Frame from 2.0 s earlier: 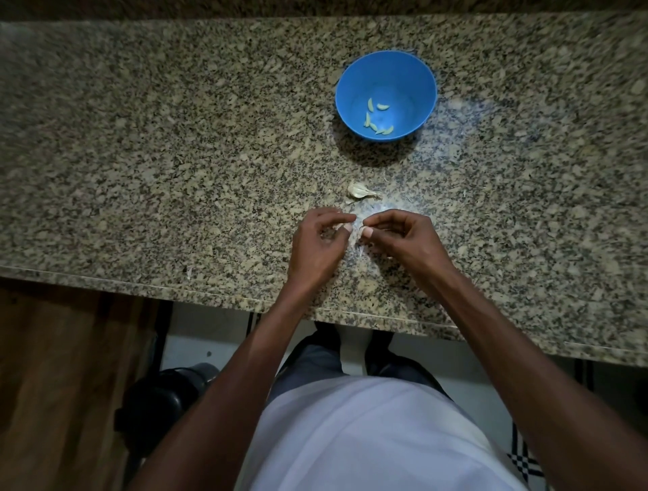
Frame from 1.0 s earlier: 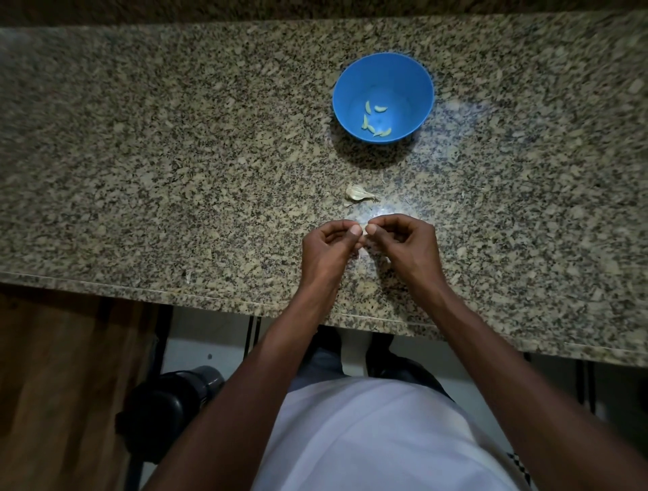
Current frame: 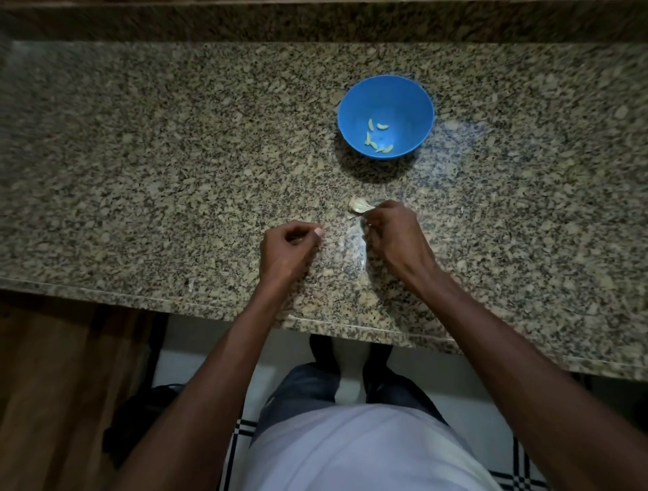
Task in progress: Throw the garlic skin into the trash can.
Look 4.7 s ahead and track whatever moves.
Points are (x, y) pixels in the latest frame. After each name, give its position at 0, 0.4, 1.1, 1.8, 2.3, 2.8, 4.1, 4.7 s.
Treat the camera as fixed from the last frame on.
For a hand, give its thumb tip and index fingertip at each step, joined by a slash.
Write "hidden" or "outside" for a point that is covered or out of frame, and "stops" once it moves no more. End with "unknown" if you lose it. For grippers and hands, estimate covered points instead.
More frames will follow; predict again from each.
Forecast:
papery garlic skin scraps: (322, 232) (307, 236) (320, 247) (310, 240) (300, 249) (278, 267) (223, 329) outside
papery garlic skin flakes: hidden hidden (345, 267) (364, 268) hidden hidden (270, 279) (20, 484)
left hand: (320, 231)/(318, 229) (304, 238)/(306, 233) (316, 244)/(319, 242) (305, 239)/(307, 236) (297, 247)/(299, 244) (273, 269)/(276, 266) (219, 332)/(219, 326) outside
right hand: (380, 228)/(368, 230) (353, 233)/(347, 225) (350, 278)/(338, 260) (354, 273)/(357, 259) (331, 293)/(333, 292) (343, 295)/(328, 290) (274, 283)/(273, 279) outside/(22, 490)

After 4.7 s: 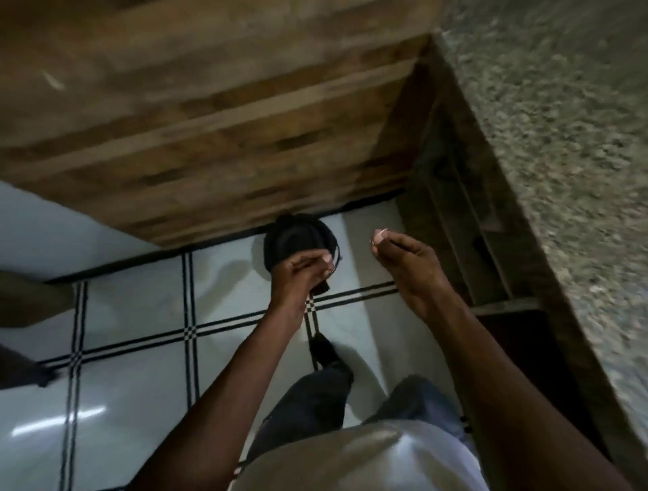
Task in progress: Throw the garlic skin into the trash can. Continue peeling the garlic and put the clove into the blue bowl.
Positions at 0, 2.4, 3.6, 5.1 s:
left hand: (329, 262)/(329, 255) (283, 247)/(289, 248) outside outside
right hand: (376, 245)/(375, 238) (295, 248)/(294, 247) outside outside

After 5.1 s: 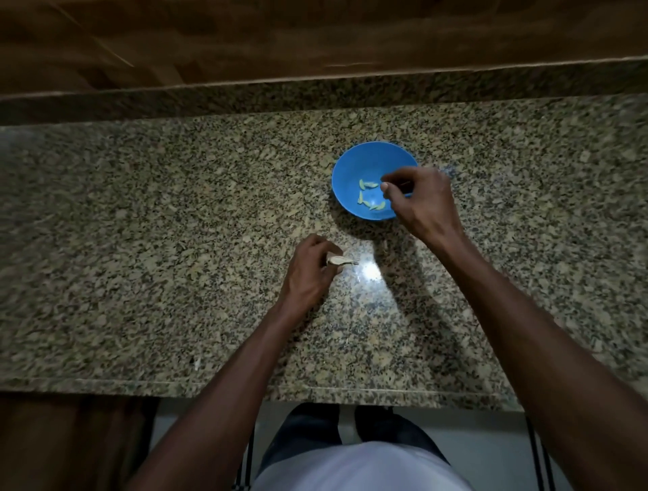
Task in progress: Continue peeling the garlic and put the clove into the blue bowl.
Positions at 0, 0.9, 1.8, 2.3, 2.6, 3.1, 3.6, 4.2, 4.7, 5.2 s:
small garlic clove: hidden hidden (324, 277) (355, 280) (373, 278) (372, 282) hidden hidden (364, 299) (352, 291)
left hand: (340, 267)/(339, 253) (338, 266)/(337, 261) (323, 279)/(323, 271) (352, 286)/(359, 284) (358, 293)/(354, 289) (338, 291)/(334, 279) (360, 297)/(330, 264) (350, 296)/(330, 263) (357, 296)/(358, 289) (341, 284)/(344, 285)
right hand: (387, 180)/(385, 178) (345, 266)/(343, 258) (358, 258)/(359, 256) (360, 281)/(359, 273) (378, 277)/(373, 275) (388, 286)/(381, 293) (376, 286)/(380, 289) (361, 284)/(366, 286) (364, 301)/(364, 301) (357, 289)/(358, 297)

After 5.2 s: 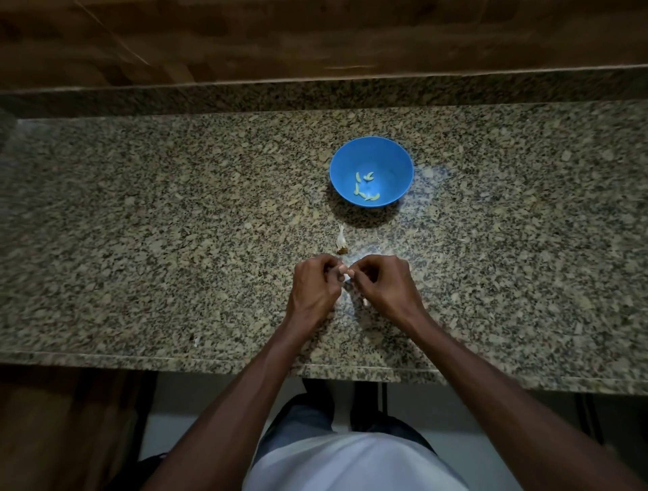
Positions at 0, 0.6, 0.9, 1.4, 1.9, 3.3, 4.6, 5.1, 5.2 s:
small garlic clove: (346, 271) (350, 270) (355, 267) (354, 265) (355, 261) (353, 265) (339, 254) (344, 257) (343, 258)
left hand: (336, 265)/(339, 266) (343, 273)/(347, 266) (346, 263)/(347, 260) (352, 267)/(347, 260) (348, 261)/(348, 260) (349, 260)/(346, 259) (336, 256)/(338, 253) stops
right hand: (351, 268)/(352, 276) (355, 269)/(354, 277) (358, 264)/(358, 269) (361, 262)/(359, 268) (364, 255)/(361, 260) (356, 259)/(356, 265) (367, 268)/(357, 267) (346, 257)/(345, 255) (346, 257)/(345, 257)

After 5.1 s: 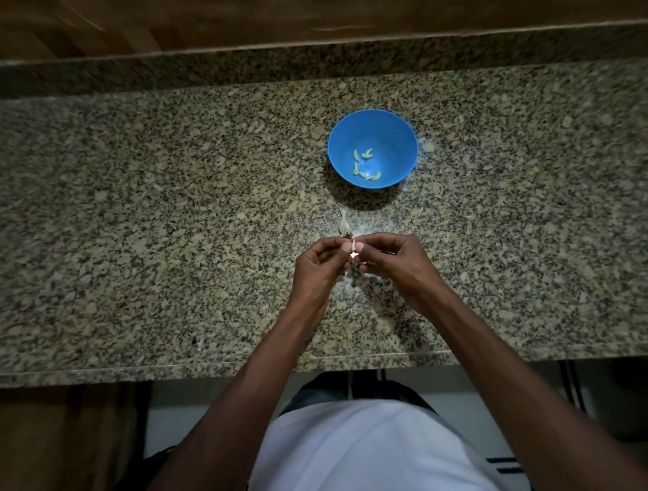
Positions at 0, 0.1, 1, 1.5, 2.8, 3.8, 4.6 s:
small garlic clove: (353, 246) (352, 247) (357, 246) (361, 241) (362, 241) (370, 238) (364, 246)
left hand: (350, 246)/(349, 243) (348, 248)/(348, 243) (355, 242)/(351, 245) (360, 235)/(355, 242) (360, 240)/(355, 233) (365, 238)/(363, 232) (359, 247)/(364, 250)
right hand: (356, 246)/(354, 244) (356, 247)/(355, 246) (359, 245)/(358, 243) (367, 241)/(362, 237) (366, 242)/(363, 236) (377, 237)/(371, 235) (374, 245)/(376, 237)

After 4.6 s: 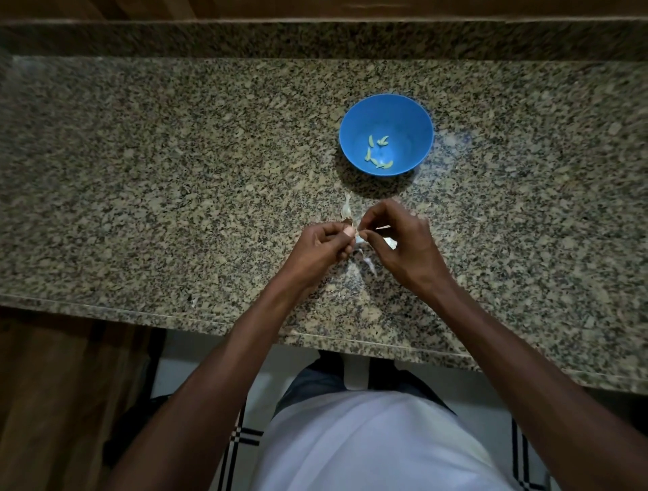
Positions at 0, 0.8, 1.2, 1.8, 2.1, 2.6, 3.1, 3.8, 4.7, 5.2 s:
small garlic clove: (356, 231) (413, 221) hidden hidden hidden hidden hidden hidden hidden hidden
thin garlic peel pieces: hidden (332, 238) (336, 253) (330, 254) (327, 252) (337, 263) hidden hidden (275, 282) hidden
left hand: (351, 232)/(357, 236) (330, 241)/(323, 236) (330, 253)/(335, 248) (323, 252)/(331, 247) (320, 250)/(326, 244) (329, 260)/(342, 250) (306, 274)/(318, 257) (287, 296)/(307, 276) (252, 316)/(251, 281) (282, 294)/(299, 263)
right hand: (365, 231)/(368, 223) (426, 222)/(418, 213) (393, 220)/(390, 219) (344, 219)/(355, 223) (348, 224)/(355, 217) (369, 264)/(362, 262) (334, 272)/(335, 271) (341, 282)/(329, 276) (346, 315)/(338, 315) (305, 323)/(307, 295)

